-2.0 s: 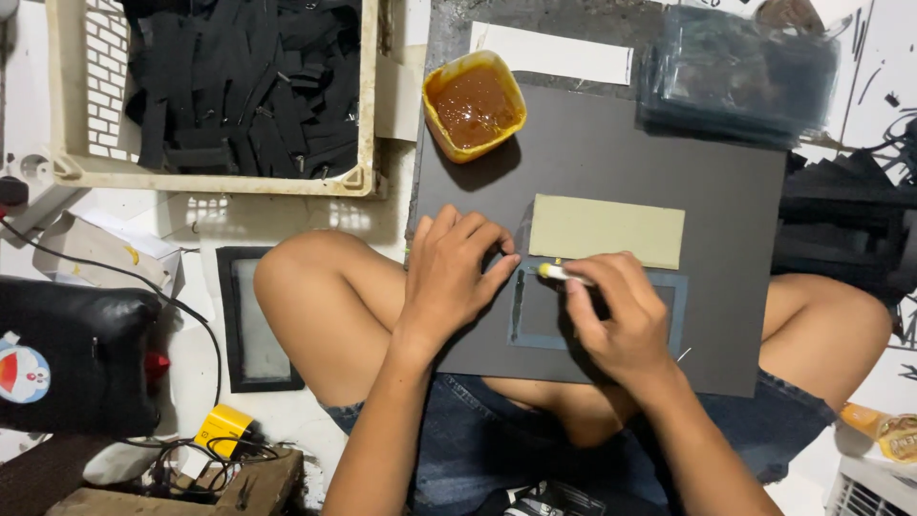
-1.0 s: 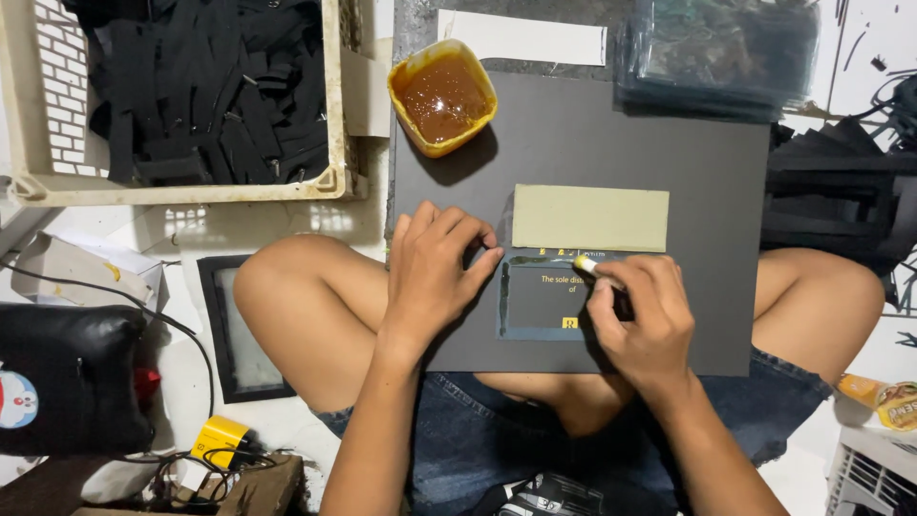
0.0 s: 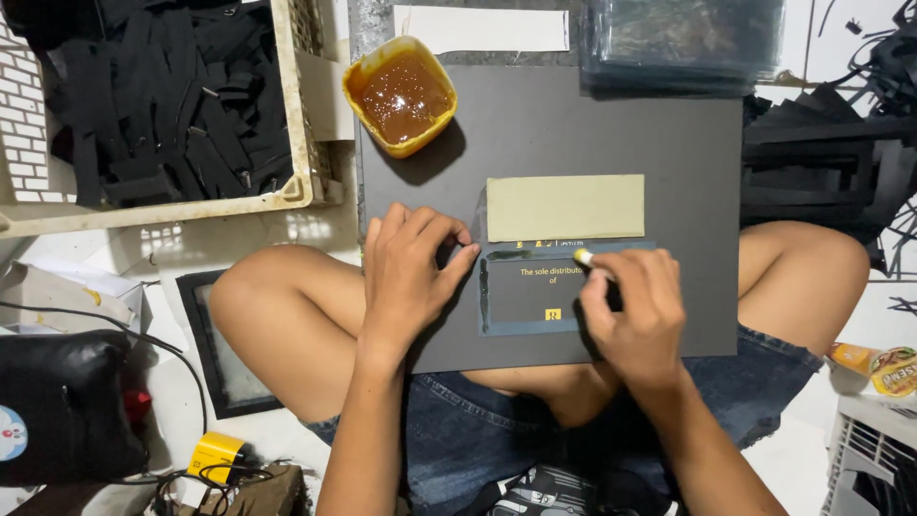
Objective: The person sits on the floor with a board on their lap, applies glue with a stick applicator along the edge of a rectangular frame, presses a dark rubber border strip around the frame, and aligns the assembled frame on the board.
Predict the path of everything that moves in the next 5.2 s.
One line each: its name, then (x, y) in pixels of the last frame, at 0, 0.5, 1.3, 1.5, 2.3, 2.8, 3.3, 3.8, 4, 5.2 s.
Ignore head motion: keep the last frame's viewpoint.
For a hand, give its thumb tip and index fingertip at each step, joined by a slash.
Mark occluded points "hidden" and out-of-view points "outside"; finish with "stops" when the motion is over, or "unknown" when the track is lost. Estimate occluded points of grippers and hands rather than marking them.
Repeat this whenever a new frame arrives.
white glue applicator stick: (598, 265) (584, 263) (558, 264) (619, 263) (589, 261) (594, 267) (588, 262) (599, 261) (646, 262) (495, 174)
right hand: (595, 266)/(589, 261) (587, 266)/(582, 260) (569, 269)/(561, 262) (618, 268)/(614, 261) (597, 272)/(583, 270) (599, 269)/(594, 259) (595, 267)/(592, 259) (606, 264)/(600, 259) (645, 262)/(642, 260) (496, 175)/(494, 164)

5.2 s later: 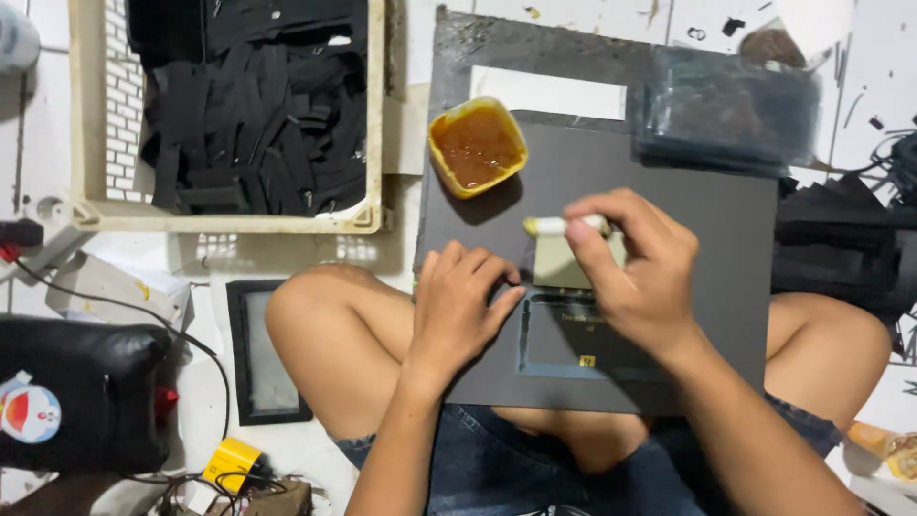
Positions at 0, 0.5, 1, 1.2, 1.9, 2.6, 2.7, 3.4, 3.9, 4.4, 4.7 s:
white glue applicator stick: (567, 225) (546, 305) (539, 309) (566, 300) (603, 307) (584, 309) (575, 309) (672, 317) (617, 219) (485, 129) (532, 148)
left hand: (522, 294)/(512, 285) (517, 291)/(509, 281) (516, 292)/(509, 280) (517, 290)/(509, 278) (518, 290)/(510, 279) (519, 289)/(511, 279) (517, 289)/(509, 279) (518, 288)/(512, 279) (511, 273)/(507, 267) (506, 274)/(498, 263) (507, 277)/(498, 266)
right hand: (569, 226)/(568, 216) (547, 304)/(542, 301) (535, 311)/(531, 309) (563, 303)/(559, 301) (606, 304)/(603, 307) (595, 308)/(591, 306) (582, 310)/(579, 307) (674, 314)/(673, 313) (627, 232)/(635, 214) (480, 127)/(490, 116) (542, 151)/(541, 138)

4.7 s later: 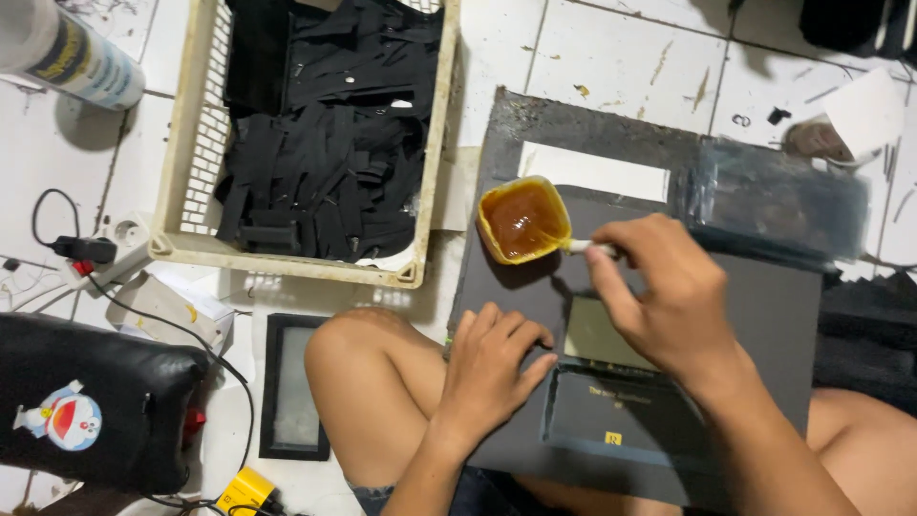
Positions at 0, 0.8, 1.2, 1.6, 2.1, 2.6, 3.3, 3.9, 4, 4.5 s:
white glue applicator stick: (592, 247) (776, 426) (691, 397) (730, 407) (714, 411) (748, 416) (701, 410) (764, 423) (764, 425) (753, 430)
left hand: (550, 356)/(543, 344) (554, 362)/(549, 352) (558, 361)/(552, 352) (559, 362)/(554, 353) (558, 360)/(553, 351) (558, 362)/(552, 352) (556, 361)/(549, 352) (554, 363)/(547, 354) (551, 365)/(545, 352) (708, 367)/(710, 351)
right hand: (601, 250)/(602, 240) (807, 430)/(797, 418) (696, 394)/(698, 391) (728, 400)/(729, 403) (712, 411)/(720, 404) (746, 417)/(750, 415) (701, 409)/(705, 407) (764, 423)/(769, 420) (766, 424)/(771, 419) (753, 433)/(757, 424)

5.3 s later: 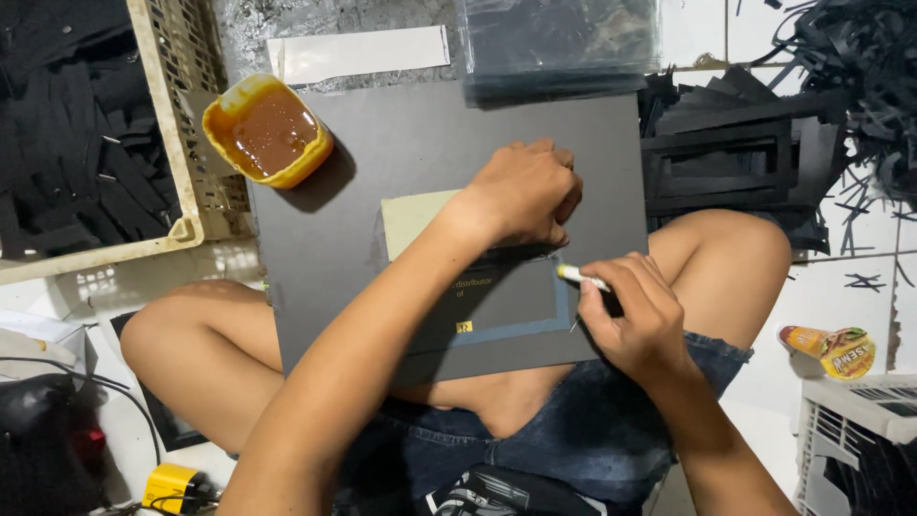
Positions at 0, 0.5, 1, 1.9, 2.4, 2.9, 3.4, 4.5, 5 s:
white glue applicator stick: (582, 278) (576, 270) (574, 267) (582, 339) (646, 298) (378, 148) (276, 111) (645, 273) (599, 268)
left hand: (558, 242)/(549, 217) (560, 238)/(553, 213) (559, 238)/(552, 214) (558, 235)/(553, 211) (548, 208)/(539, 201) (375, 222)/(365, 216) (369, 227)/(358, 216) (465, 224)/(454, 213) (566, 231)/(559, 215)
right hand: (582, 273)/(578, 270) (575, 272)/(572, 267) (573, 266)/(570, 264) (578, 330)/(578, 333) (677, 296)/(664, 290) (388, 162)/(385, 139) (264, 107)/(273, 96) (665, 274)/(662, 253) (600, 268)/(603, 262)

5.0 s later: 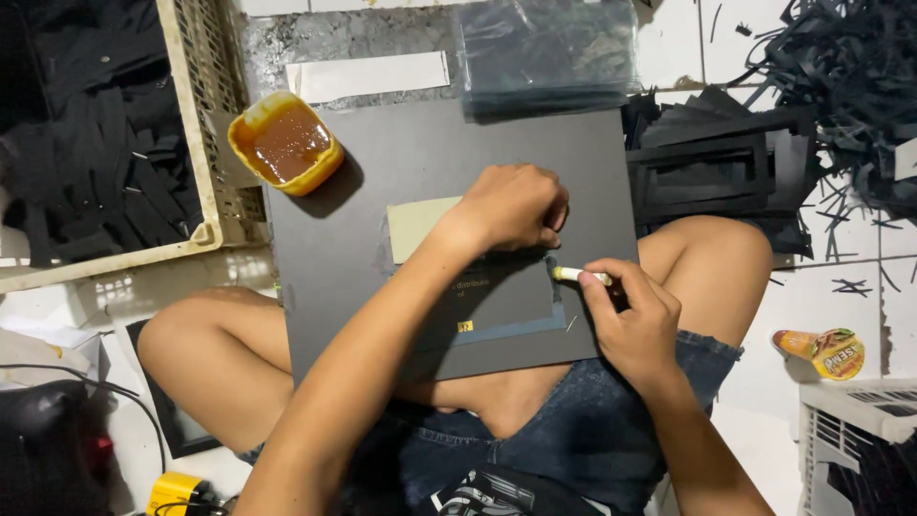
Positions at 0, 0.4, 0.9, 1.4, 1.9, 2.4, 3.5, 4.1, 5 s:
white glue applicator stick: (582, 275) (573, 303) (592, 293) (588, 279) (575, 313) (610, 344) (598, 322) (582, 283) (628, 348)
left hand: (552, 245)/(544, 230) (547, 242)/(543, 227) (550, 238)/(542, 227) (550, 238)/(543, 229) (550, 240)/(543, 229) (550, 239)/(545, 228) (553, 240)/(547, 229) (550, 240)/(543, 229) (550, 225)/(549, 225)
right hand: (583, 276)/(585, 269) (570, 296)/(572, 298) (597, 286)/(598, 288) (595, 277)/(594, 274) (574, 304)/(576, 309) (616, 334)/(618, 337) (602, 312)/(603, 315) (587, 279)/(586, 280) (655, 349)/(648, 335)

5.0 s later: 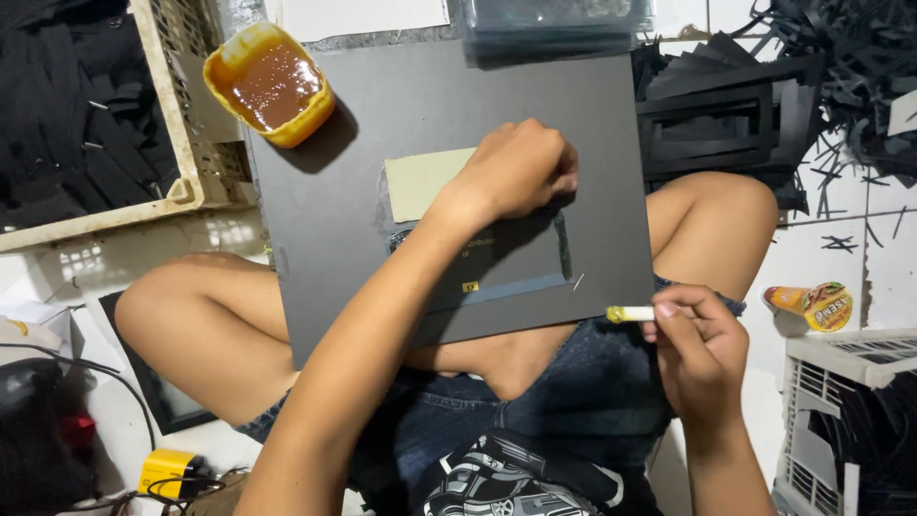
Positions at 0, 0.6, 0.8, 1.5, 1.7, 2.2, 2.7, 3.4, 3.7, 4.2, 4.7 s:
white glue applicator stick: (639, 312) (463, 316) (436, 318) (422, 319) (410, 321) (445, 313) (440, 259) (400, 281) (410, 321) (409, 327) (461, 224)
left hand: (561, 181)/(559, 181) (389, 311)/(369, 298) (397, 314)/(373, 301) (397, 313)/(368, 302) (397, 313)/(368, 302) (398, 312)/(368, 300) (391, 315)/(370, 300) (387, 234)/(356, 231) (379, 230)/(352, 231) (379, 235)/(356, 233) (379, 230)/(357, 220)
right hand: (667, 313)/(661, 299) (462, 319)/(461, 311) (435, 317)/(432, 311) (412, 323)/(415, 325) (409, 323)/(410, 324) (444, 322)/(442, 323) (455, 259)/(446, 256) (395, 281)/(396, 279) (408, 327)/(405, 324) (403, 328)/(404, 328) (468, 238)/(473, 211)

